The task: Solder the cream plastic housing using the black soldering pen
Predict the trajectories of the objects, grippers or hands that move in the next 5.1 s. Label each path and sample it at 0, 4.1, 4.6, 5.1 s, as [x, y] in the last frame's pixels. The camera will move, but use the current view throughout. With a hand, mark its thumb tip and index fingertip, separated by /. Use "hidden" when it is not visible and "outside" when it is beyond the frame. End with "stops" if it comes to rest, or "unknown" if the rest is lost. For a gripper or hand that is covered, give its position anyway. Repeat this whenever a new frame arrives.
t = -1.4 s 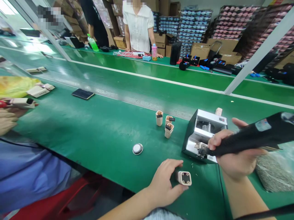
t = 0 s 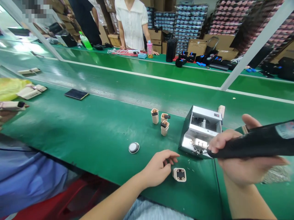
black soldering pen: [257, 142] [229, 135] [229, 139] [228, 143]
cream plastic housing with black end plate: [179, 175] hidden hidden [169, 168]
right hand: outside/[240, 116] [261, 143]/[221, 124] unknown

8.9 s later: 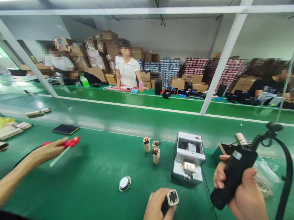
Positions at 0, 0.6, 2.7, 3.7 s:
black soldering pen: [233, 175] [216, 158] [208, 156] [202, 160]
cream plastic housing with black end plate: [172, 199] [179, 199] stops
left hand: [172, 207]/[176, 197] [178, 212]/[176, 189] [178, 205]/[177, 192] [179, 205]/[178, 193]
right hand: [266, 172]/[224, 156] [243, 154]/[217, 131] [231, 152]/[203, 142] [210, 167]/[203, 143]

